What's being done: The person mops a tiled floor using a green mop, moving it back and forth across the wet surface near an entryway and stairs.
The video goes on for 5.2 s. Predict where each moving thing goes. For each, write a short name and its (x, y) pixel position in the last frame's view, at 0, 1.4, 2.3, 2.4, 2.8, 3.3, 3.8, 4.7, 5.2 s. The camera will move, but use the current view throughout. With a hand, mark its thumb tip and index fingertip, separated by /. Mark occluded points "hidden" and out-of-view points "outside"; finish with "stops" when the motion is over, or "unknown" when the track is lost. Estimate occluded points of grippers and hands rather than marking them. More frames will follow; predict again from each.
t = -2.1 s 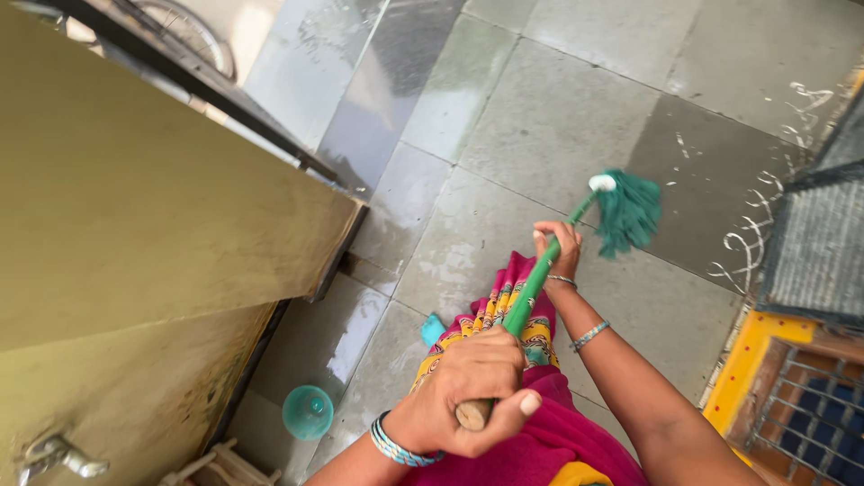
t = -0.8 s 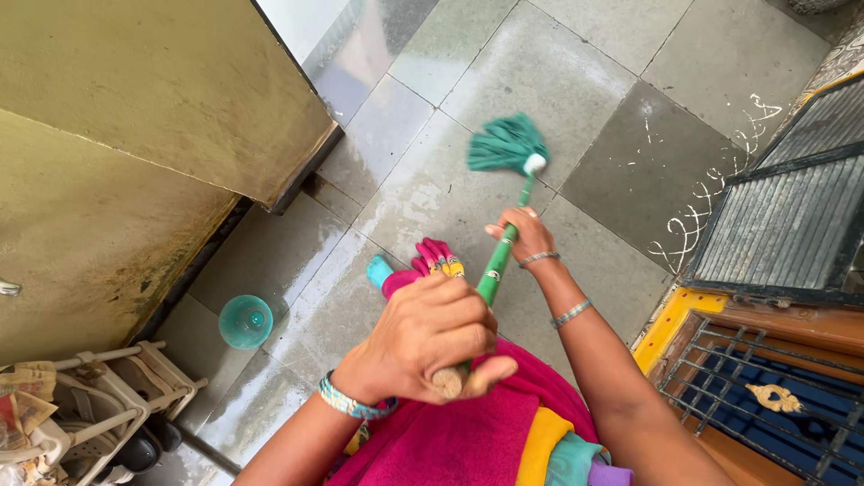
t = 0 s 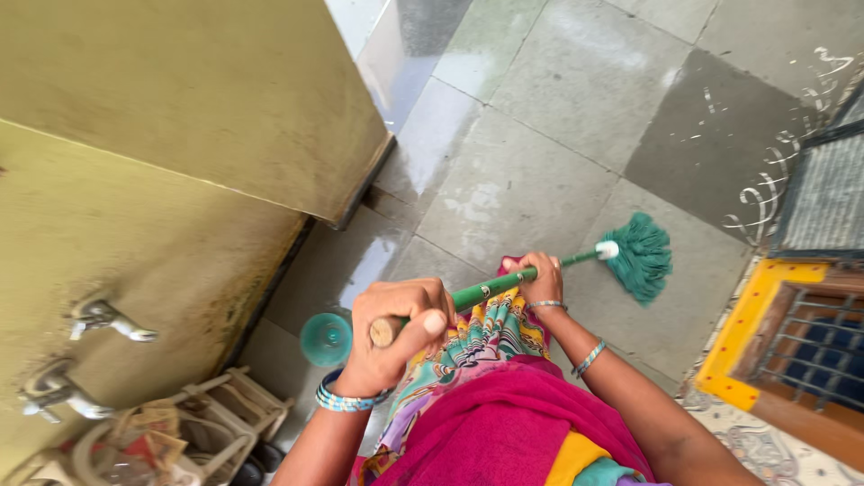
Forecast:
green mop: (513, 279) (566, 441) outside outside outside outside outside (543, 299) (498, 414)
left hand: (442, 313)/(412, 340) outside outside outside outside outside outside (535, 355)/(520, 365) outside
right hand: (505, 263)/(525, 271) (524, 355)/(543, 351) (425, 392)/(442, 398) (405, 391)/(422, 394) (353, 421)/(370, 410) (450, 449)/(468, 438) (493, 429)/(501, 423) (554, 338)/(557, 318) (512, 346)/(511, 306)

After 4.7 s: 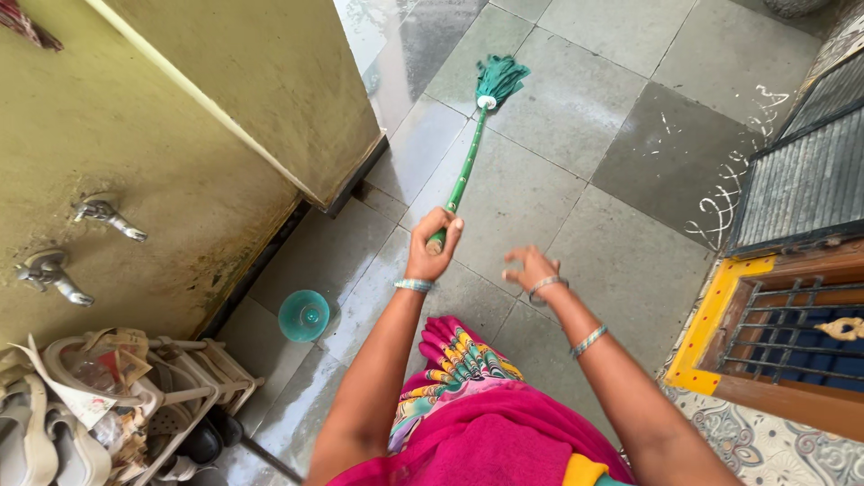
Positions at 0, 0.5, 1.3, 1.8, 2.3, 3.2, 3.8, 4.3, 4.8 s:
green mop: (467, 167) (414, 226) (362, 351) (513, 248) (513, 267) (273, 375) (329, 342) (371, 451) outside
left hand: (461, 221)/(449, 233) (386, 327)/(371, 343) outside (534, 347)/(504, 339) (486, 344)/(469, 337) outside (265, 465)/(251, 480) outside outside
right hand: (505, 278)/(508, 262) (463, 277)/(464, 241) (376, 338)/(372, 329) (510, 244)/(509, 235) (502, 261)/(515, 258) (319, 339)/(318, 334) (368, 313)/(357, 310) (401, 379)/(399, 377) outside

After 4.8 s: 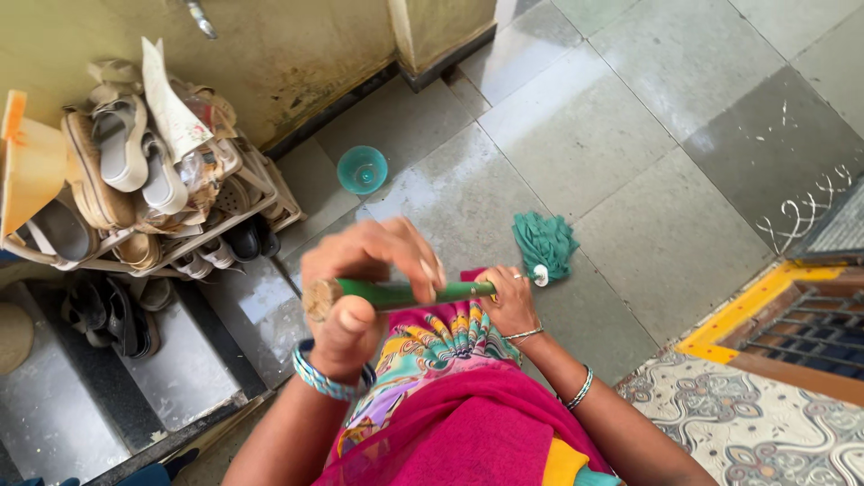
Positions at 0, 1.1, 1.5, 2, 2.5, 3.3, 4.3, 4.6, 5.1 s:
green mop: (466, 290) (342, 164) (345, 231) (354, 345) (310, 291) (286, 181) (278, 335) (272, 315) (228, 247)
left hand: (354, 319)/(416, 279) (282, 223)/(277, 220) (256, 336)/(262, 309) outside/(212, 479) (159, 481)/(173, 462) (212, 243)/(215, 248) outside (301, 477)/(258, 485) (199, 327)/(176, 338)
right hand: (479, 295)/(480, 286) (380, 166)/(371, 164) (389, 229)/(381, 227) (404, 323)/(404, 320) (357, 277)/(358, 278) (323, 188)/(321, 159) (327, 314)/(320, 313) (315, 296)/(312, 296) (270, 230)/(270, 233)

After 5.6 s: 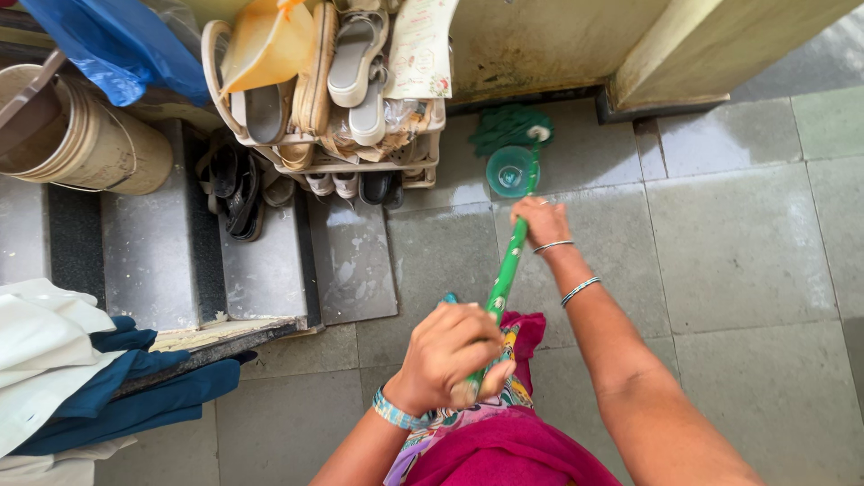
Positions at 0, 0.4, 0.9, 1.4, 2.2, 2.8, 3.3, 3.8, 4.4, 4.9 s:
green mop: (516, 243) (562, 252) (549, 380) outside (491, 294) (430, 418) (576, 425) (542, 440) (264, 482) outside
teal plastic bowl: (512, 171) (512, 171) (512, 171) (512, 171) (529, 152) (552, 127) stops
left hand: (509, 361)/(491, 355) (550, 368)/(539, 358) outside/(519, 483) outside (529, 461)/(512, 458) outside outside outside outside outside
right hand: (520, 222)/(515, 223) (566, 236)/(559, 229) (554, 339)/(552, 330) (465, 405)/(467, 404) (493, 257)/(484, 252) (431, 363)/(430, 356) (566, 361)/(568, 358) (563, 387)/(558, 368) (327, 387)/(315, 380) outside

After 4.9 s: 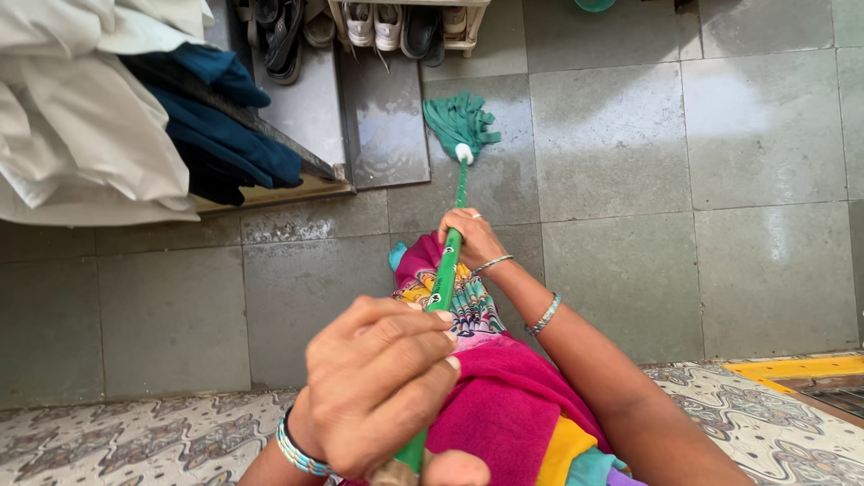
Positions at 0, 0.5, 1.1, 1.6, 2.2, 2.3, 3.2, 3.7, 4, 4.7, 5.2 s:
green mop: (448, 259) (517, 318) (426, 284) (271, 292) (414, 312) (460, 289) (599, 281) (469, 236) (406, 257) (343, 302) (360, 290)
left hand: (483, 452)/(450, 362) (466, 431)/(456, 357) (264, 330)/(285, 354) outside outside outside (562, 336)/(552, 337) (457, 358)/(436, 362) (409, 439)/(386, 431) outside outside
right hand: (444, 241)/(447, 237) (528, 301)/(524, 293) (449, 280)/(449, 278) (296, 291)/(296, 291) (409, 301)/(402, 287) (450, 276)/(445, 263) (584, 261)/(604, 247) (461, 207)/(469, 197) (405, 239)/(408, 220) (338, 266)/(328, 250) (372, 261)/(358, 259)

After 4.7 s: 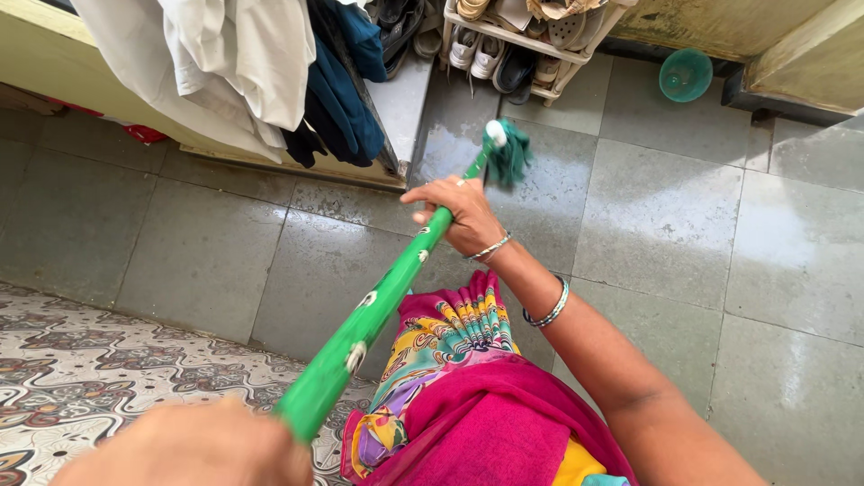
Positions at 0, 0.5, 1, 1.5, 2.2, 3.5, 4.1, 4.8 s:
green mop: (429, 236) (429, 245) (434, 164) (440, 162) (444, 265) (475, 296) (535, 258) (524, 159)
left hand: (307, 473)/(269, 471) (446, 429)/(442, 408) (443, 268)/(403, 262) (439, 260)/(415, 239) (339, 307)/(362, 277) (453, 474)/(430, 430) (591, 419)/(575, 400) (525, 269)/(498, 252)
right hand: (413, 220)/(409, 203) (428, 238)/(417, 231) (446, 164)/(433, 150) (444, 166)/(444, 151) (454, 268)/(453, 261) (459, 292)/(461, 285) (502, 248)/(504, 240) (510, 173)/(511, 155)

